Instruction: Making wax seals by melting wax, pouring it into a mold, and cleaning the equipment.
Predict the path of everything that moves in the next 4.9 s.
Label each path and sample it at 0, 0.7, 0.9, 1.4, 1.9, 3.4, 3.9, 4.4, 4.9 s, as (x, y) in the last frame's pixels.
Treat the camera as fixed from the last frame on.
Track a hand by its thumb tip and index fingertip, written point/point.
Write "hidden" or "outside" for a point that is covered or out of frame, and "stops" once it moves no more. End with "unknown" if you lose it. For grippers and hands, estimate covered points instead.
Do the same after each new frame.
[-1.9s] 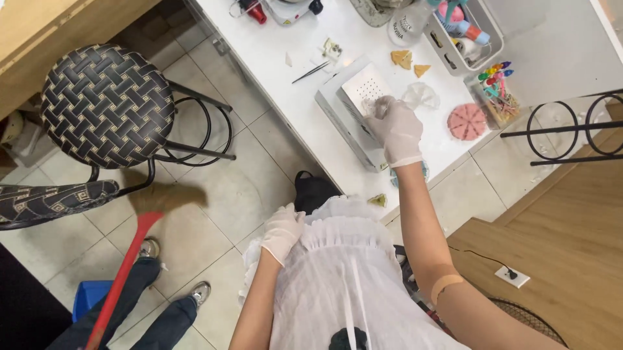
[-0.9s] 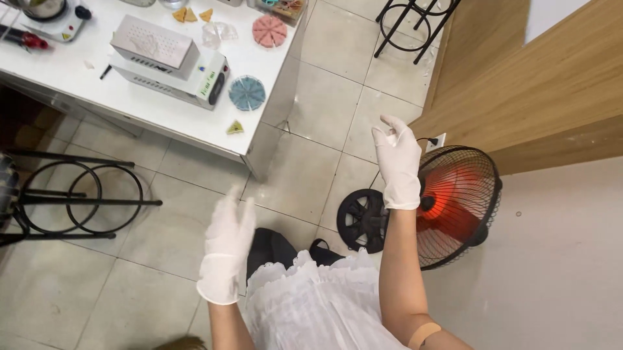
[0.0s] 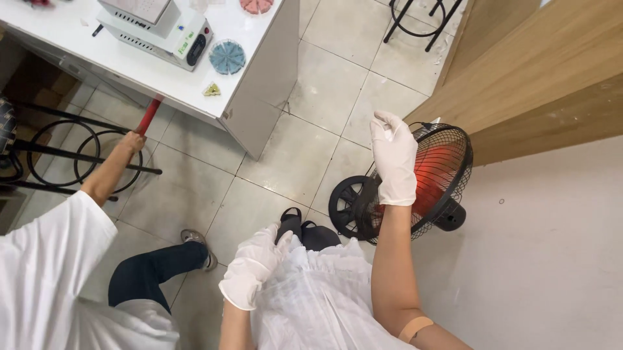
left hand: (288, 232)/(274, 225) (290, 236)/(275, 225) (292, 237)/(276, 226) (291, 237)/(276, 226) (271, 222)/(257, 211) (56, 7)/(59, 25) outside outside outside
right hand: (375, 123)/(380, 114) (380, 133)/(383, 125) (379, 133)/(381, 126) (376, 131)/(379, 124) (351, 119)/(353, 112) outside outside outside outside

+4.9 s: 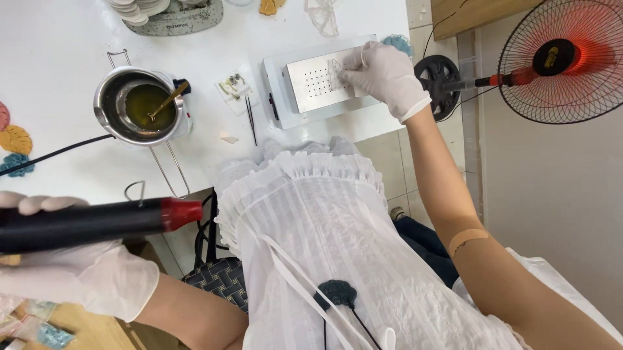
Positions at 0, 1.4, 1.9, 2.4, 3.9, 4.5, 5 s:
black heat gun with red nozzle: (90, 224) (177, 112) (234, 69) (235, 60) stops
clear triangular mold piece: (337, 75) (321, 87) stops
left hand: outside (79, 104)/(119, 90) (175, 49)/(175, 49) (177, 44)/(177, 41) (183, 36)/(192, 48) (184, 34)/(191, 46) (186, 32)/(197, 42)
right hand: (343, 80)/(354, 74) (340, 69)/(342, 62) (348, 87)/(344, 71) (344, 84)/(350, 72) (341, 87)/(350, 77) stops

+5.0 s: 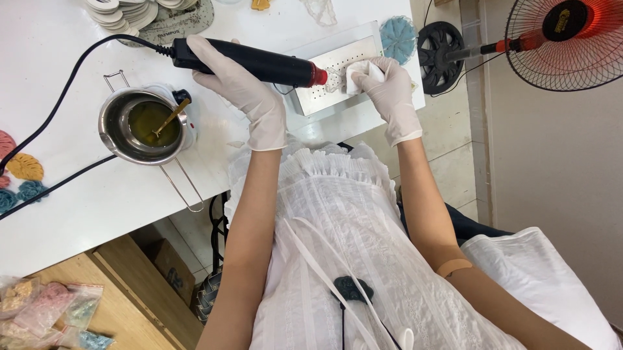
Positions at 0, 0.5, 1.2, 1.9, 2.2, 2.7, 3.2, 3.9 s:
white paper tissue: (360, 77) (359, 76) (359, 74) (360, 73) (361, 72) (354, 88) (344, 91) (344, 82)
right hand: (356, 78)/(364, 68) (354, 77)/(364, 67) (355, 73)/(364, 65) (356, 72)/(366, 63) (358, 71)/(363, 63) (355, 83)/(359, 78) (340, 87)/(336, 73) (347, 74)/(350, 71)

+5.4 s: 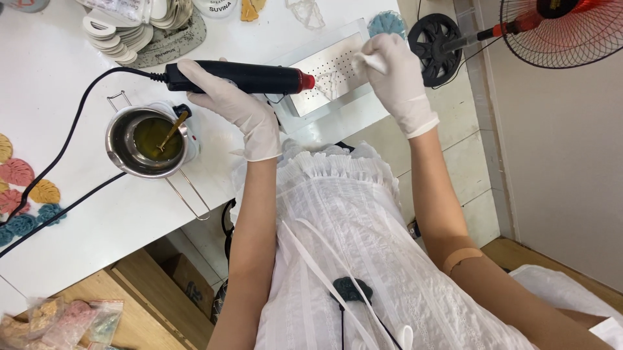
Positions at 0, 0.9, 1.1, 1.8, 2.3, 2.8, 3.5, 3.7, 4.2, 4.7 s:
black heat gun with red nozzle: (239, 79) (242, 77) (244, 76) (245, 73) (242, 63) (241, 65) (244, 83) (245, 84) (237, 66) (232, 65)
white paper tissue: (366, 64) (337, 80) (339, 79) (342, 76) (334, 76) (331, 77) stops
left hand: (186, 68)/(195, 70) (188, 62)/(192, 68) (190, 63)/(193, 71) (191, 54)/(201, 57) (189, 49)/(196, 56) (186, 50)/(192, 69) (188, 69)/(196, 77) (188, 68)/(196, 78) (180, 49)/(190, 60) (177, 51)/(187, 56)
right hand: (362, 65)/(368, 54) (337, 78)/(337, 63) (342, 75)/(344, 66) (344, 66)/(354, 67) (339, 68)/(347, 65) (334, 70)/(345, 69) (332, 69)/(342, 68) stops

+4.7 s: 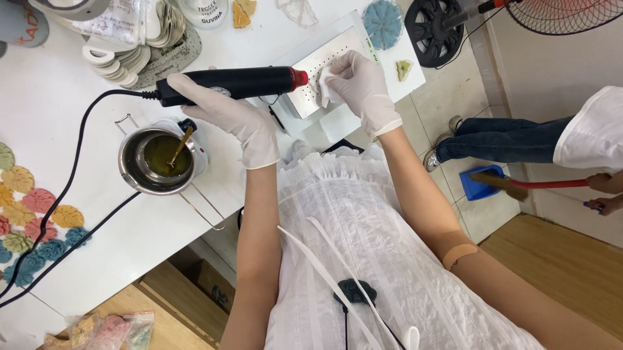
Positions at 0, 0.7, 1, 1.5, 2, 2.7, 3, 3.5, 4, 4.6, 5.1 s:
black heat gun with red nozzle: (232, 84) (240, 98) (245, 104) (251, 119) (173, 286) (171, 238) (176, 233) (163, 258) stops
white paper tissue: (328, 86) (328, 92) (330, 93) (327, 98) (332, 113) (330, 104) (329, 105) (334, 104) (370, 148) (396, 138) (351, 170)
left hand: (177, 82)/(187, 81) (188, 86)/(189, 75) (195, 95)/(187, 78) (190, 124)/(183, 96) (106, 328)/(129, 305) (123, 264)/(147, 266) (131, 251)/(151, 259) (117, 277)/(95, 300) (365, 159)/(349, 120) (389, 152)/(361, 113) (369, 193)/(346, 166)
right hand: (330, 79)/(338, 72) (332, 93)/(330, 84) (336, 93)/(332, 85) (332, 102)/(328, 92) (333, 111)/(329, 103) (327, 106)/(328, 97) (328, 106)/(329, 96) (334, 102)/(336, 93) (383, 159)/(381, 120) (414, 153)/(412, 114) (375, 179)/(359, 151)

